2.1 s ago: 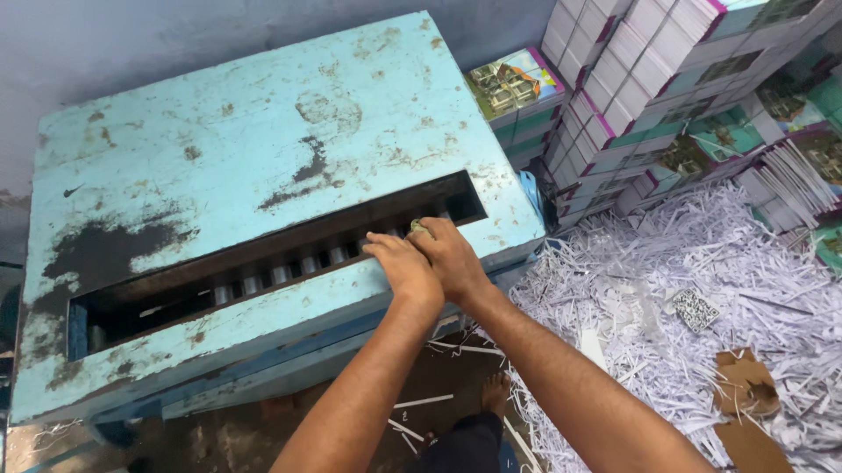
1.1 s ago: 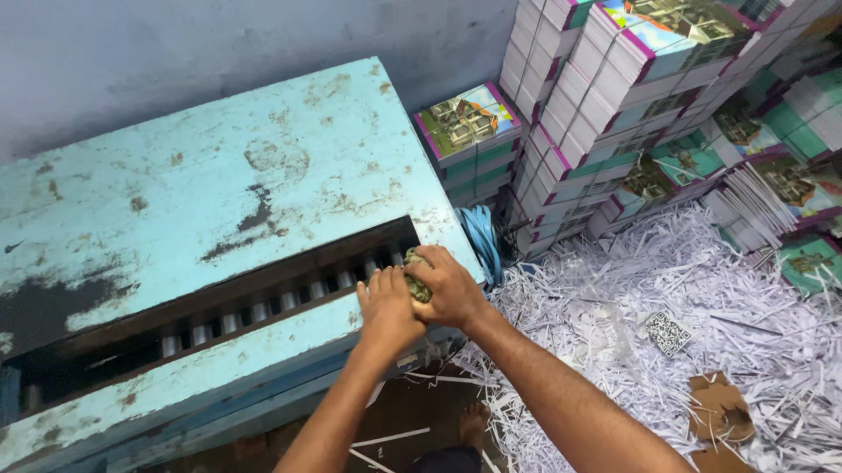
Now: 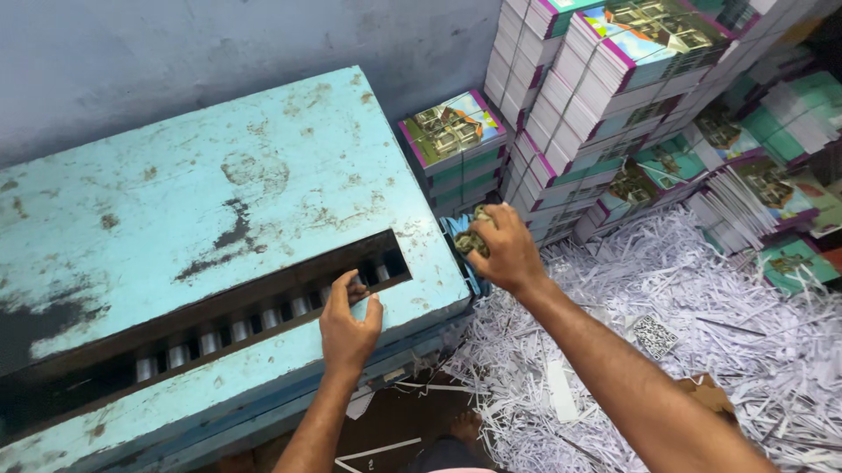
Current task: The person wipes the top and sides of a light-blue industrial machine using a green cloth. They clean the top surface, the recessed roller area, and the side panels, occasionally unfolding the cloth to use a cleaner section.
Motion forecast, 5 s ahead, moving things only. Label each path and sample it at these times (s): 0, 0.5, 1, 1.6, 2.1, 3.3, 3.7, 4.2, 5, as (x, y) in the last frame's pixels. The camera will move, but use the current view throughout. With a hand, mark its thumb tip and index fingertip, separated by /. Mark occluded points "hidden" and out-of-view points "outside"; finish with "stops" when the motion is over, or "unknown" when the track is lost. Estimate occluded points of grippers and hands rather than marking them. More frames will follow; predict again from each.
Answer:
crumpled green cloth: (474, 236) (399, 275) (425, 241) (467, 282) (471, 292) (461, 271) (467, 266) (462, 261) (449, 229)
left hand: (373, 297)/(355, 272) (376, 296)/(364, 283) (376, 294)/(367, 284) (382, 297)/(371, 287) (395, 295)/(382, 288) (495, 278)/(427, 260) (494, 277)/(425, 259) (493, 273)/(427, 260) (501, 272)/(438, 258)
right hand: (470, 250)/(471, 229) (405, 296)/(397, 267) (424, 254)/(428, 226) (465, 264)/(462, 268) (466, 286)/(460, 277) (466, 284)/(465, 253) (468, 281)/(468, 248) (467, 276)/(464, 245) (456, 241)/(448, 215)

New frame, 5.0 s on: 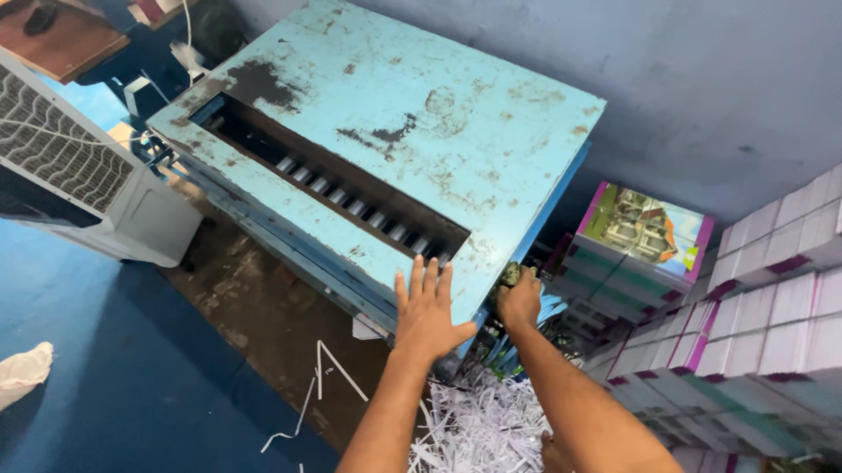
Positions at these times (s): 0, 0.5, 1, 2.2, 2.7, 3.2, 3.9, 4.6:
crumpled green cloth: (510, 275) (529, 250) (544, 227) (570, 182) (580, 165) (589, 158) (561, 222) (542, 251)
left hand: (472, 328)/(445, 264) (492, 311)/(451, 269) (484, 338)/(442, 331) (483, 328)/(440, 335) (481, 327)/(443, 335) (480, 329)/(445, 336) (483, 329)/(446, 337) (482, 360)/(441, 337)
right hand: (504, 287)/(524, 265) (524, 262)/(540, 243) (539, 238)/(555, 221) (568, 189)/(580, 176) (577, 172)/(588, 162) (585, 157)/(603, 152) (577, 200)/(552, 215) (557, 231)/(533, 242)

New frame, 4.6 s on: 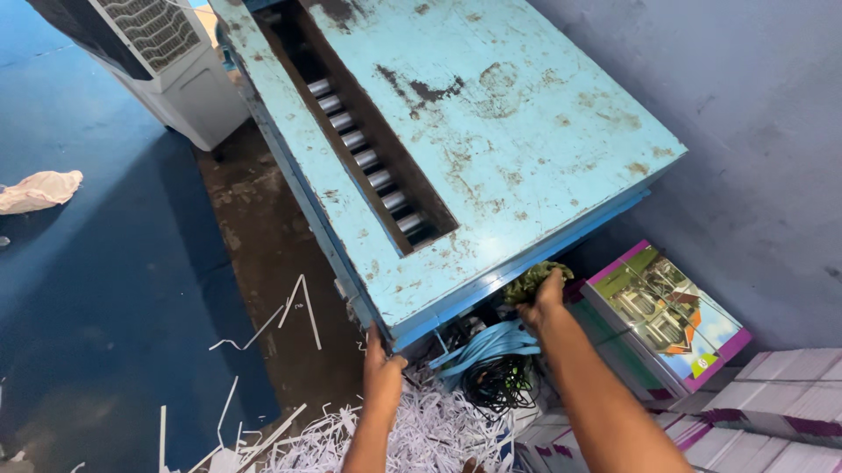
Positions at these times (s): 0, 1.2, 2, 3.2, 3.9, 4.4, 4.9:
crumpled green cloth: (533, 281) (457, 329) (416, 361) (410, 369) (416, 365) (415, 359) (412, 356)
left hand: (403, 360)/(376, 318) (441, 349)/(430, 348) (408, 376)/(395, 366) (398, 393)/(393, 378) (404, 387)/(402, 369) (406, 362)/(399, 366) (407, 366)/(395, 360)
right hand: (557, 268)/(528, 268) (474, 322)/(448, 322) (437, 347)/(412, 351) (396, 386)/(408, 369) (428, 369)/(430, 362) (431, 356)/(439, 350) (425, 352)/(433, 352)

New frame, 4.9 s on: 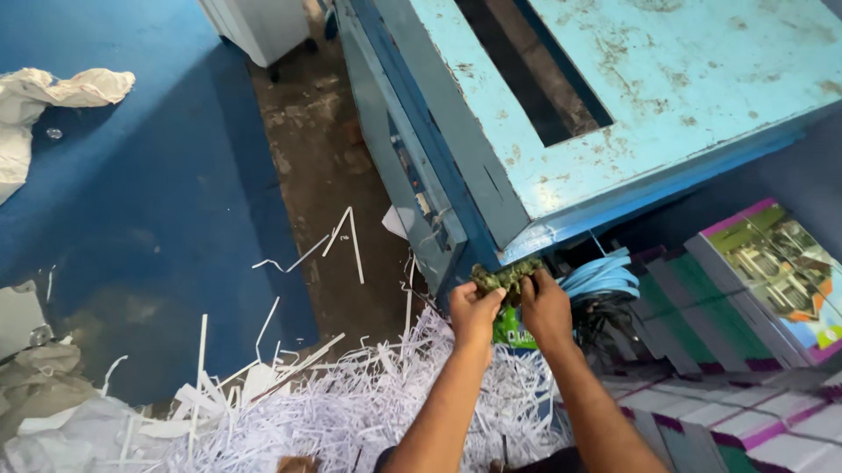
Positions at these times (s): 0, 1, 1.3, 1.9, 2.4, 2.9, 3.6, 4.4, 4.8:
crumpled green cloth: (507, 279) (491, 305) (501, 310) (512, 315) (504, 322) (490, 316) (482, 318) (466, 317) (465, 316)
left hand: (501, 289)/(484, 282) (486, 315)/(467, 315) (493, 309)/(473, 312) (495, 322)/(478, 319) (495, 326)/(474, 323) (483, 322)/(465, 318) (467, 321)/(459, 320) (464, 317)/(452, 316) (463, 314)/(449, 311)
right hand: (525, 274)/(530, 277) (504, 305)/(522, 297) (505, 328)/(536, 303) (471, 313)/(540, 294) (473, 351)/(528, 315) (463, 339)/(511, 310) (456, 331)/(494, 309) (463, 328)/(482, 306) (469, 329)/(480, 309)

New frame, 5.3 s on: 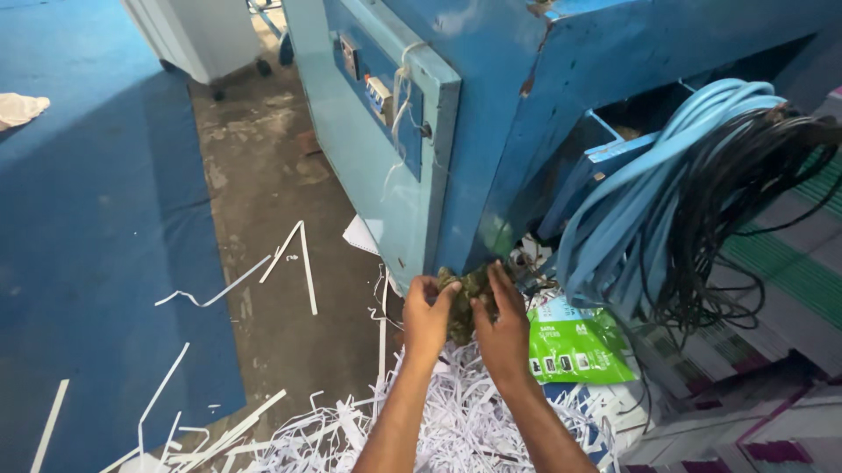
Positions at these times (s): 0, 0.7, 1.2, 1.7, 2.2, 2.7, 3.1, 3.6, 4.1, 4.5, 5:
crumpled green cloth: (467, 296) (474, 257) (480, 246) (495, 214) (519, 128) (492, 168) (476, 211) (459, 246) (453, 265) (449, 279) (440, 281)
left hand: (455, 283)/(439, 288) (463, 284)/(435, 247) (507, 292)/(441, 241) (485, 244)/(453, 190) (492, 156)/(458, 94) (469, 200)/(457, 151) (455, 231)/(450, 193) (441, 269)/(440, 233) (430, 283)/(437, 259) (430, 294)/(436, 271) (427, 302)/(434, 283)
right hand: (477, 301)/(494, 266) (487, 265)/(511, 235) (493, 253)/(509, 227) (501, 276)/(519, 217) (519, 212)/(545, 141) (493, 221)/(510, 187) (486, 250)/(495, 232) (471, 284)/(477, 270) (463, 301)/(472, 296) (453, 310)/(440, 307) (459, 289)/(422, 282)

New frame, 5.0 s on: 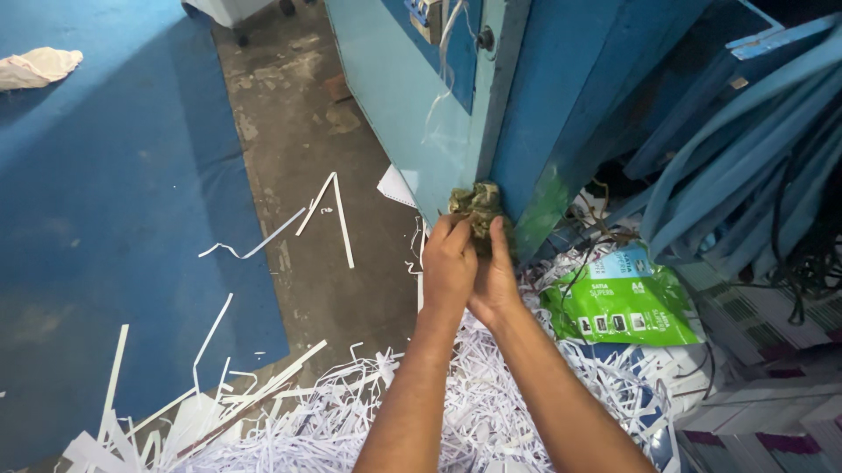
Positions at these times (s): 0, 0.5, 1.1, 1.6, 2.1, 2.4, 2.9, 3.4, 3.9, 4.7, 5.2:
crumpled green cloth: (480, 213) (479, 227) (473, 250) (482, 254) (490, 265) (495, 271) (503, 282) (514, 270) (521, 257) (559, 216) (578, 187)
left hand: (465, 236)/(474, 215) (459, 254)/(471, 233) (439, 263)/(454, 230) (462, 257)/(482, 227) (478, 267)/(504, 233) (480, 270)/(504, 231) (480, 264)/(501, 232) (483, 265)/(500, 234) (489, 260)/(498, 235) (496, 267)/(489, 244) (499, 268)/(488, 243)
right hand: (503, 220)/(459, 215) (486, 230)/(456, 229) (483, 248)/(471, 248) (471, 250)/(469, 236) (477, 258)/(466, 244) (489, 268)/(480, 259) (518, 270)/(499, 265) (531, 257)/(510, 251) (539, 238)/(530, 239) (548, 200)/(572, 185) (568, 161)/(577, 158)

